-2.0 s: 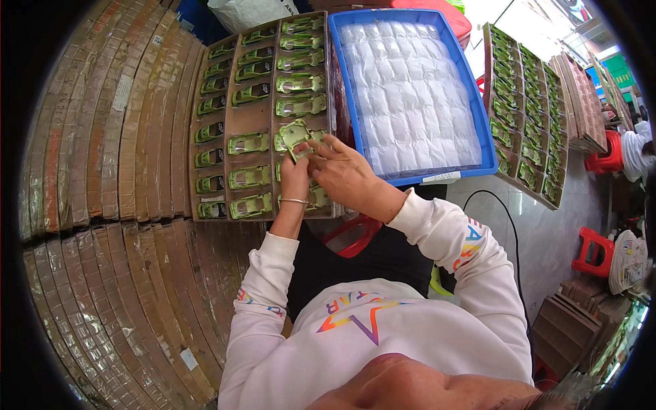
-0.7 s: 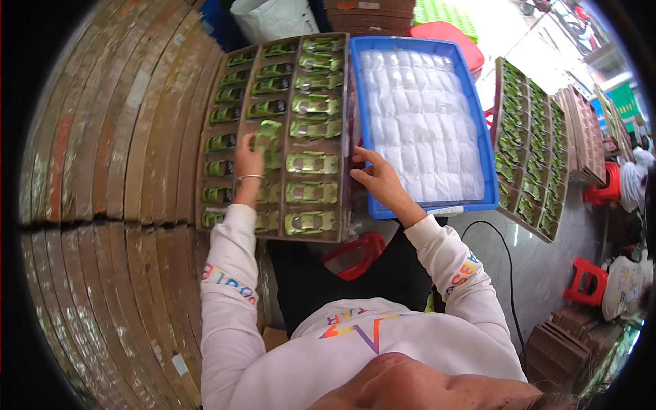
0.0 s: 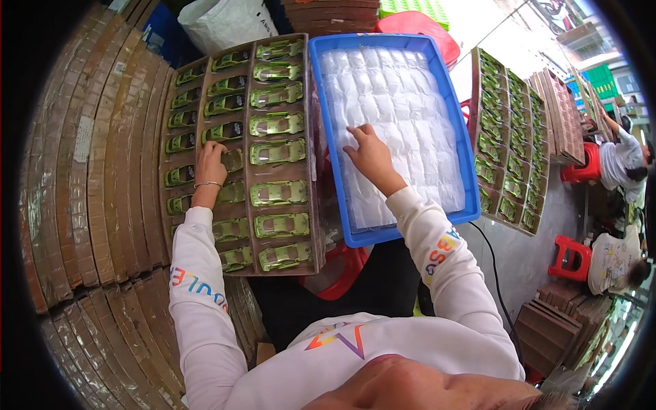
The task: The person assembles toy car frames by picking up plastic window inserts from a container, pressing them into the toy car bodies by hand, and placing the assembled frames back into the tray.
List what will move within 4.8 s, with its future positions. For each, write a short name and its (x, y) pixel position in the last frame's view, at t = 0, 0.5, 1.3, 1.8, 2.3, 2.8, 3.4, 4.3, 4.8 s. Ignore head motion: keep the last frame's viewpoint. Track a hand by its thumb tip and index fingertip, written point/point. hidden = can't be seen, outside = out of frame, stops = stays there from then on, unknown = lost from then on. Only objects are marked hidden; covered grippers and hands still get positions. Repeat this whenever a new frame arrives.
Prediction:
green toy car body: (222, 132) (226, 130) (223, 178) (273, 237) (288, 244) (290, 238) (286, 218) (279, 204) (268, 205)
clear plastic window insert: hidden hidden (313, 171) (281, 241) (290, 233) (290, 228) hidden hidden hidden
left hand: (218, 160)/(225, 151) (225, 139)/(227, 118) (209, 175)/(225, 154) (252, 205)/(288, 195) (263, 209)/(294, 195) (265, 209)/(300, 198) (279, 202)/(291, 198) (283, 211)/(288, 200) (277, 209)/(282, 200)
right hand: (349, 148)/(351, 132) (349, 148)/(351, 135) (340, 179)/(334, 173) (304, 253)/(293, 247) (312, 260)/(299, 254) (310, 255)/(301, 246) (309, 243)/(303, 237) (306, 240)/(307, 234) (300, 238)/(299, 233)

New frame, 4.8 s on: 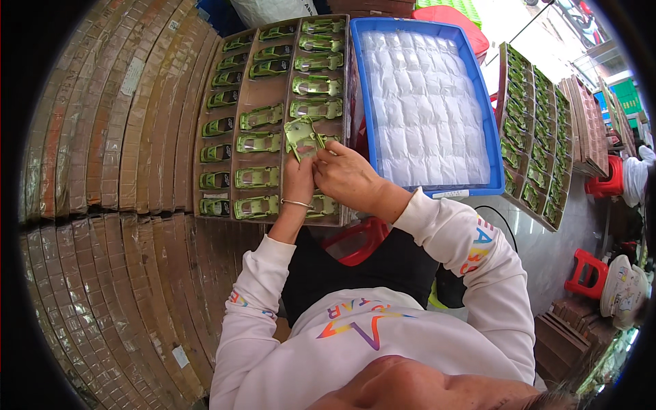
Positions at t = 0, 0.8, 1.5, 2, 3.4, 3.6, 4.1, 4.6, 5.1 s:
green toy car body: (302, 139) (303, 137) (302, 139) (304, 142) (326, 142) (331, 142) (326, 141) (312, 142) (268, 112)
clear plastic window insert: hidden hidden hidden hidden (329, 149) (333, 149) (328, 148) (313, 147) (269, 116)
left hand: (308, 157)/(313, 151) (310, 152)/(315, 146) (310, 153)/(313, 149) (312, 156)/(316, 162) (328, 160)/(327, 144) (331, 165)/(326, 146) (328, 162)/(323, 148) (315, 158)/(307, 145) (269, 126)/(268, 121)
right hand: (328, 180)/(327, 176) (338, 178)/(335, 169) (335, 179)/(332, 172) (335, 183)/(332, 176) (340, 158)/(339, 151) (338, 155)/(337, 147) (335, 160)/(332, 145) (322, 155)/(322, 139) (339, 155)/(337, 132)

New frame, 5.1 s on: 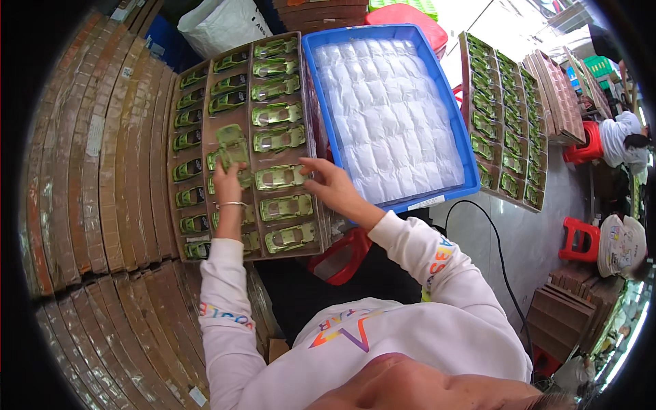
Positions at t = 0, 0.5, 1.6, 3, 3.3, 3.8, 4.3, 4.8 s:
green toy car body: (233, 148) (221, 131) hidden (224, 130) stops
green toy car body: (228, 101) (228, 101) (220, 101) (294, 193) (294, 206) (295, 217) (295, 216) (295, 209)
clear plastic window insert: hidden hidden hidden (343, 163) (320, 204) (299, 222) (297, 213) (298, 208)
left hand: (235, 163)/(234, 157) (204, 135)/(210, 123) (216, 115)/(219, 106) (267, 181)/(296, 162) (264, 186)/(298, 176) (269, 193)/(299, 186) (274, 193)/(299, 182) (274, 190)/(300, 183)
right hand: (308, 185)/(303, 161) (366, 182)/(360, 173) (325, 88)/(328, 81) (356, 173)/(351, 167) (341, 208)/(332, 200) (319, 233)/(314, 229) stops

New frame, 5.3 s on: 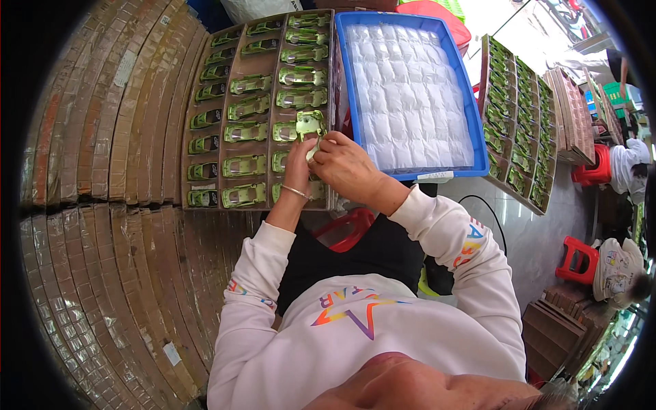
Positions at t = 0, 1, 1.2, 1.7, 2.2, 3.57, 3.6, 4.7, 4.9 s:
green toy car body: (311, 133) (310, 126) (317, 130) (321, 132) (321, 128) (258, 47) (260, 47) hidden hidden
green toy car body: (260, 46) (260, 46) (260, 46) (260, 46) (260, 46) hidden hidden (247, 27) (257, 36)
clear plastic window insert: (313, 146) (312, 132) (318, 137) (321, 138) (322, 134) hidden hidden hidden hidden
left hand: (305, 137)/(313, 134) (312, 142)/(311, 128) (316, 147)/(311, 131) (316, 147)/(309, 135) (320, 141)/(314, 133) (250, 61)/(254, 55) (252, 58)/(256, 53) (240, 36)/(228, 32) (241, 48)/(251, 44)
right hand: (323, 172)/(318, 169) (329, 148)/(327, 132) (327, 149)/(324, 135) (329, 150)/(325, 137) (330, 140)/(331, 140) (382, 57)/(387, 49) (381, 55)/(388, 47) (374, 73)/(379, 71) (377, 78)/(378, 77)

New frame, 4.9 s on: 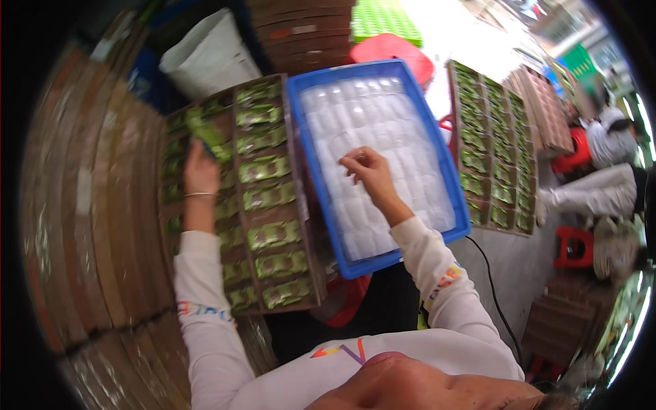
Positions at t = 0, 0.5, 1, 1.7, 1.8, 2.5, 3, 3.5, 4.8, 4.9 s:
green toy car body: hidden (213, 161) (213, 161) (213, 161) (213, 161) (213, 161) (213, 161) (213, 161) (243, 153) (218, 145)
green toy car body: (207, 136) (266, 244) (280, 258) (280, 247) (281, 243) (278, 239) (295, 232) (298, 233) hidden hidden
clear plastic window insert: (337, 156) (275, 250) (282, 260) (282, 241) (284, 238) (290, 232) (294, 228) (298, 230) hidden hidden
left hand: (195, 146)/(205, 139) (238, 216)/(266, 199) (249, 225)/(278, 212) (256, 225)/(286, 215) (260, 223)/(284, 216) (279, 234)/(280, 218) (290, 241)/(285, 221) (293, 246)/(280, 216) (239, 170)/(230, 165) (213, 157)/(206, 153)
right hand: (344, 163)/(345, 159) (297, 257)/(288, 251) (309, 273)/(297, 269) (305, 265)/(299, 263) (306, 262)/(300, 259) (317, 262)/(294, 263) (302, 243)/(299, 226) (303, 242)/(302, 228) (318, 198)/(321, 172) (337, 188)/(339, 164)

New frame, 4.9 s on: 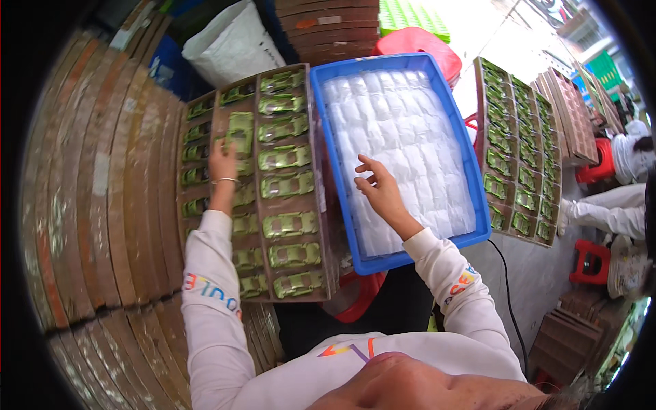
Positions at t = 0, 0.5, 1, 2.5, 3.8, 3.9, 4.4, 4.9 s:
green toy car body: (239, 132) (232, 121) (239, 127) stops
green toy car body: (237, 93) (237, 93) (239, 93) (294, 224) (299, 254) (299, 254) (298, 251) (297, 235)
clear plastic window insert: hidden hidden hidden (303, 224) (302, 256) (302, 256) (302, 246) hidden
left hand: (233, 144)/(225, 140) (221, 119)/(225, 114) (231, 101)/(233, 91) (267, 203)/(300, 197) (281, 220)/(307, 215) (280, 220)/(306, 215) (281, 223)/(311, 221) (291, 220)/(302, 220)
right hand: (357, 182)/(360, 157) (392, 124)/(390, 111) (376, 117)/(382, 98) (333, 228)/(327, 223) (319, 272)/(313, 270) (319, 272)/(313, 270) (321, 269)/(312, 268) (316, 265)/(315, 263)

